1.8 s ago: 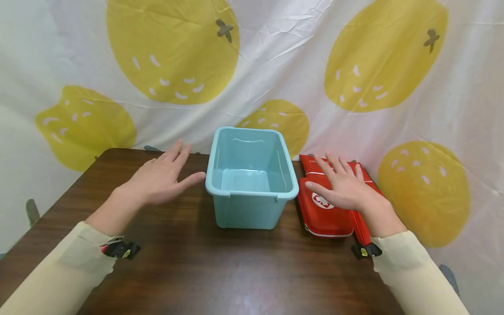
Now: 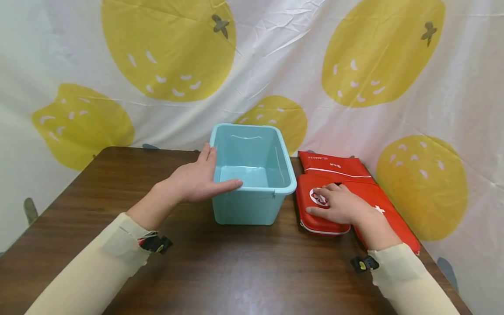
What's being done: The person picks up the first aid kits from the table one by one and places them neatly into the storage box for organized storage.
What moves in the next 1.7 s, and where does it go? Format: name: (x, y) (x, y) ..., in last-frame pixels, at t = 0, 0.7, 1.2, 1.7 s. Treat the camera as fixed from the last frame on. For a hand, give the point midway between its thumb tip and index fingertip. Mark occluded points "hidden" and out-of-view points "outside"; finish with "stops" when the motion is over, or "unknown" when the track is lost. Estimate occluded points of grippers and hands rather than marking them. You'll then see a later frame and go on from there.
red hard-shell first aid case with round white emblem: (323, 204) (317, 211) (314, 218) (314, 219)
right hand: (310, 199) (307, 207) (303, 213) (316, 194)

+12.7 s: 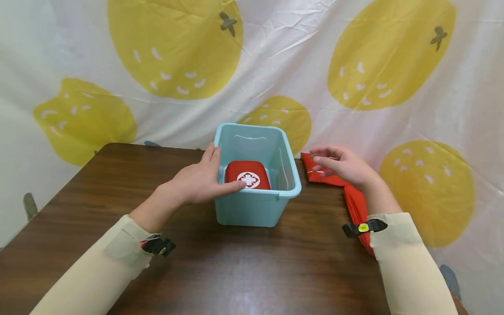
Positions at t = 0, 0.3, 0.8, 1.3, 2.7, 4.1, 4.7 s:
red soft first aid bag with white cross: (361, 213) (361, 213) (361, 213) (385, 227) (346, 230) (321, 227) (317, 227)
right hand: (312, 157) (333, 172) (366, 186) (375, 202) (344, 209) (329, 191) (329, 191)

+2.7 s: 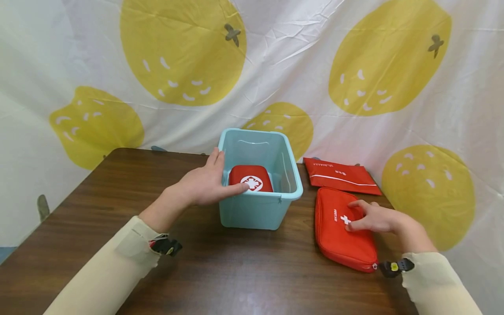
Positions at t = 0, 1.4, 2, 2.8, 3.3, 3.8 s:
red soft first aid bag with white cross: (345, 227) (320, 225) (318, 225) (320, 218) (321, 217) (324, 215)
right hand: (346, 213) (331, 194) (331, 194) (325, 181) stops

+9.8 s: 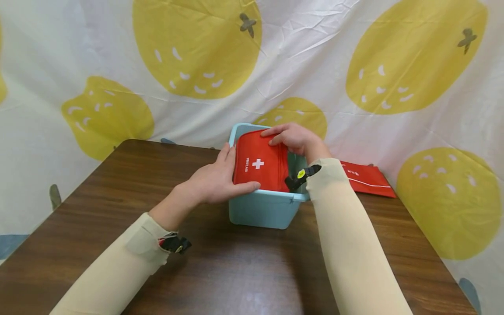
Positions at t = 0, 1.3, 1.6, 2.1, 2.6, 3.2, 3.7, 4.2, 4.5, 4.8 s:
flat red first aid pouch with white stripe: (358, 177) (358, 177) (358, 177) (358, 177) (358, 177) (354, 178) (353, 177) (354, 183) stops
right hand: (267, 139) (274, 118) (283, 111) (316, 117) (338, 145) (336, 166) (326, 171) (325, 177) (325, 183) (327, 188)

